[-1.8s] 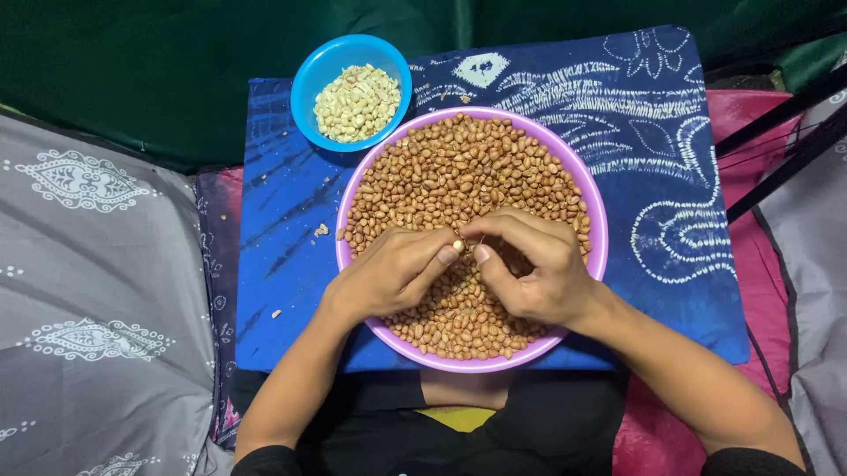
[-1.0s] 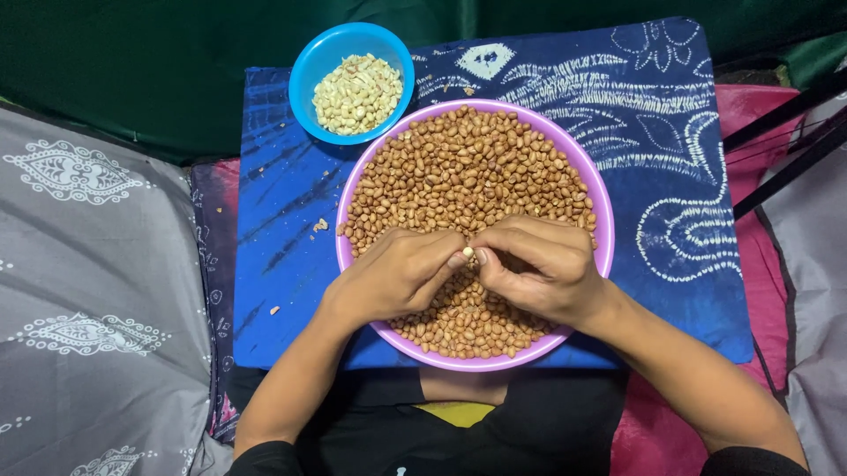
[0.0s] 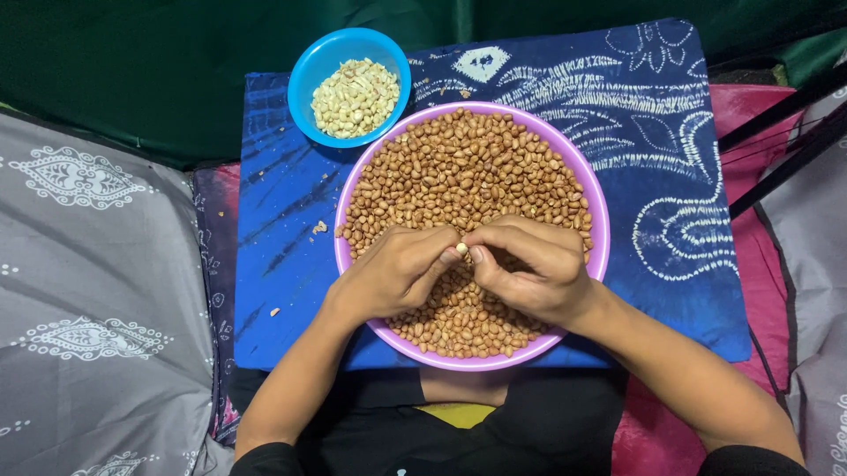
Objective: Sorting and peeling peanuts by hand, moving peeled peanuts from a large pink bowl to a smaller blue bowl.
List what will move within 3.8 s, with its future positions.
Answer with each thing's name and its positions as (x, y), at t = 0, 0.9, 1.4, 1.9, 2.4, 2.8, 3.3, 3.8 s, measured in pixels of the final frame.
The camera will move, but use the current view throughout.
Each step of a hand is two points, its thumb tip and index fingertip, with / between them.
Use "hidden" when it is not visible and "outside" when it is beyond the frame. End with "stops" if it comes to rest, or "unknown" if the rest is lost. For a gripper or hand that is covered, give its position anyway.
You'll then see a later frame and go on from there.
left hand: (448, 246)/(467, 250) (455, 253)/(463, 260) (447, 244)/(444, 248) (454, 244)/(450, 246) (454, 243)/(456, 248) stops
right hand: (477, 246)/(467, 249) (489, 224)/(470, 243) (467, 246)/(460, 241) (474, 243)/(469, 243) stops

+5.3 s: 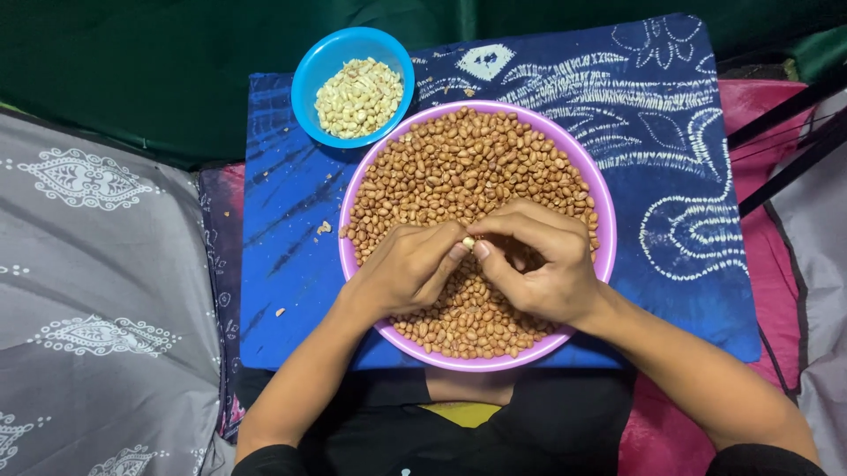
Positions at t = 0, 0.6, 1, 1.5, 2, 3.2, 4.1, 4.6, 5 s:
pale partly peeled peanut: (468, 242) (461, 231) (467, 235) (468, 242) (455, 230) (463, 227) stops
left hand: (461, 243)/(463, 252) (453, 234)/(471, 224) (458, 239)/(462, 236) (458, 238)/(456, 244) (449, 238)/(458, 228) (456, 233)/(462, 212) (450, 230)/(457, 217) (455, 232)/(459, 228) (456, 231)/(458, 232)
right hand: (476, 242)/(474, 237) (476, 237)/(468, 237) (479, 236)/(472, 238) (479, 239)/(472, 241) (502, 225)/(468, 229) (483, 225)/(462, 230) (484, 230)/(471, 215) (481, 229)/(469, 220) (480, 228)/(461, 220)

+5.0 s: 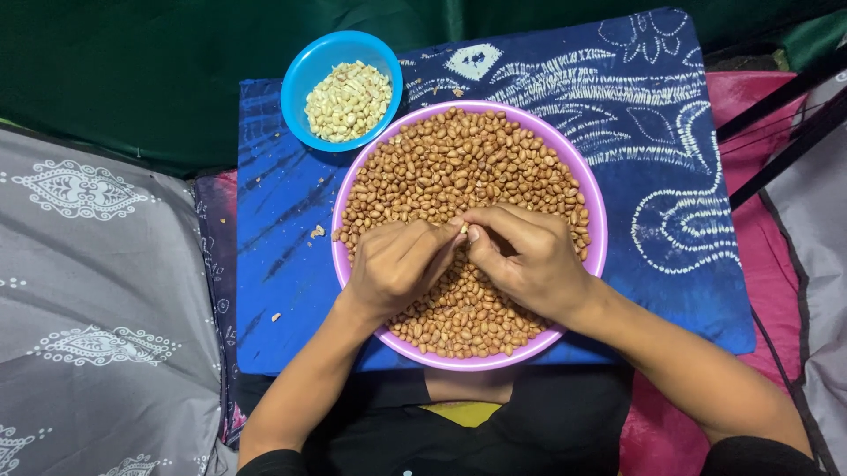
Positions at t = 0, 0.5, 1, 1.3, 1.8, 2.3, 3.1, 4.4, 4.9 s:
pale partly peeled peanut: (463, 229) (465, 232) (467, 229) (464, 233) (457, 230) (457, 234) (457, 237) stops
left hand: (452, 230)/(454, 231) (461, 238)/(459, 236) (453, 232)/(453, 226) (453, 230)/(453, 222) (449, 230)/(454, 216) (454, 238)/(448, 229) (455, 246)/(450, 248) (445, 249)/(443, 267) (447, 247)/(451, 252)
right hand: (476, 226)/(457, 218) (484, 229)/(458, 223) (483, 236)/(458, 225) (481, 234)/(455, 210) (472, 236)/(459, 228) (472, 239)/(461, 229) (477, 236)/(461, 229) (476, 244)/(455, 238) (477, 247)/(463, 241)

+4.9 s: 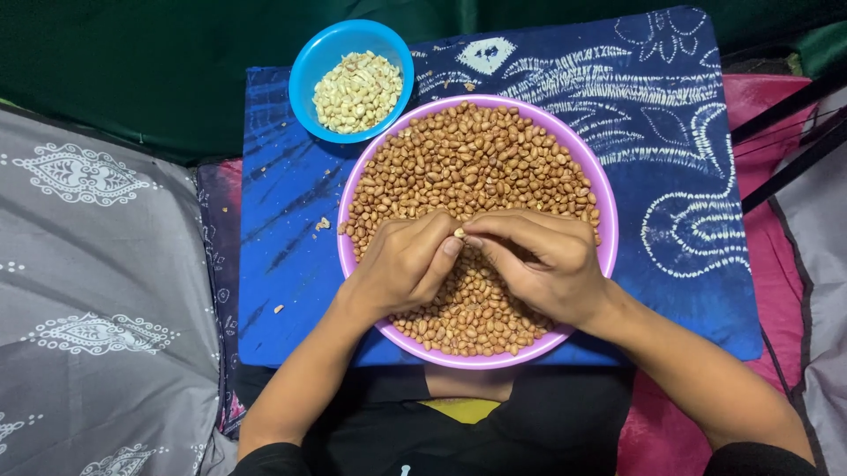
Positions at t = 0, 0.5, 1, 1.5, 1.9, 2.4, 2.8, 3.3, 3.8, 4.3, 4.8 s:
pale partly peeled peanut: (459, 233) (467, 228) (470, 235) (473, 233) (464, 227) (466, 236) (451, 223) (459, 232) (457, 229) (414, 183) hidden
left hand: (454, 239)/(457, 245) (458, 233)/(461, 232) (462, 232)/(462, 234) (465, 232)/(459, 233) (460, 234)/(456, 223) (469, 241)/(469, 226) (448, 227)/(462, 218) (453, 230)/(458, 243) (446, 229)/(454, 242) (407, 192)/(401, 200) (362, 118)/(362, 133)
right hand: (484, 240)/(470, 234) (488, 239)/(476, 231) (484, 241)/(474, 239) (485, 232)/(473, 228) (476, 229)/(463, 221) (483, 223)/(470, 230) (484, 227)/(471, 208) (470, 234)/(461, 232) (482, 233)/(466, 218) (445, 186)/(418, 179) (390, 115)/(396, 119)

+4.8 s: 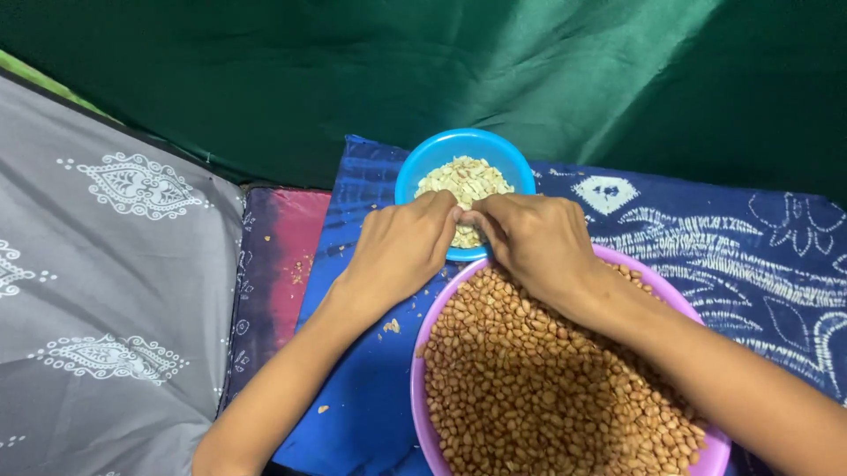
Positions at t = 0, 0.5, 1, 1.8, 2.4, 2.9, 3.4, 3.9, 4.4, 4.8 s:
handful of brown peanuts: hidden hidden (533, 339) (548, 395) (531, 381) (543, 368) (571, 385) (553, 380) hidden hidden
left hand: (450, 210)/(441, 221) (476, 348)/(424, 279) (490, 360)/(508, 299) (515, 386)/(476, 321) (499, 344)/(503, 309) (540, 341)/(545, 301) (562, 335)/(563, 336) (530, 342)/(554, 348) (506, 335)/(552, 333) (518, 370)/(553, 335)
right hand: (477, 213)/(480, 218) (583, 305)/(589, 254) (539, 396)/(548, 313) (589, 393)/(604, 336) (588, 347)/(558, 308) (575, 328)/(541, 310) (575, 334)/(542, 333) (578, 345)/(549, 350) (611, 367)/(578, 372) (636, 368)/(596, 360)

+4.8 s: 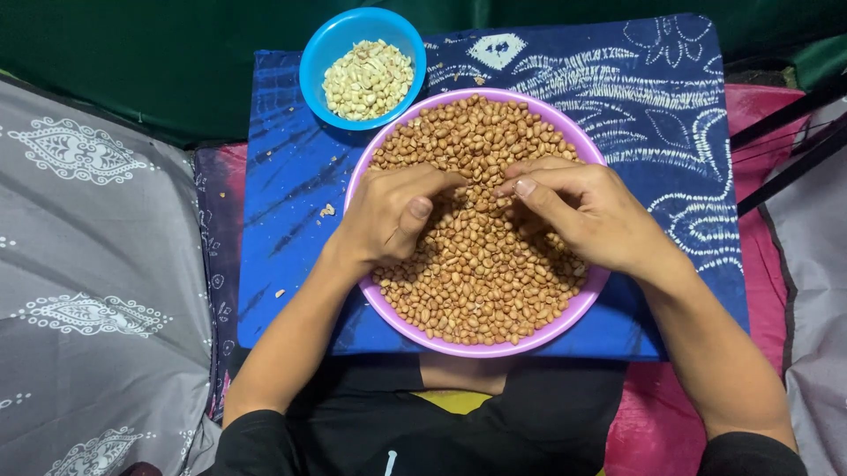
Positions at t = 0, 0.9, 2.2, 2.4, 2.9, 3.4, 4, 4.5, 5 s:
left hand: (419, 196)/(462, 181) (454, 218)/(464, 202) (460, 228)/(464, 218) (462, 226)/(467, 218) (466, 224)/(463, 217) (464, 230)/(455, 229) (467, 235)/(459, 236) (468, 229)/(469, 229) (466, 229)/(465, 226)
right hand: (523, 184)/(500, 193) (496, 220)/(484, 210) (499, 224)/(489, 217) (499, 224)/(488, 218) (494, 230)/(483, 219) (489, 227)/(477, 222) (491, 223)/(483, 228) (490, 222)/(487, 225) (492, 219)/(480, 220)

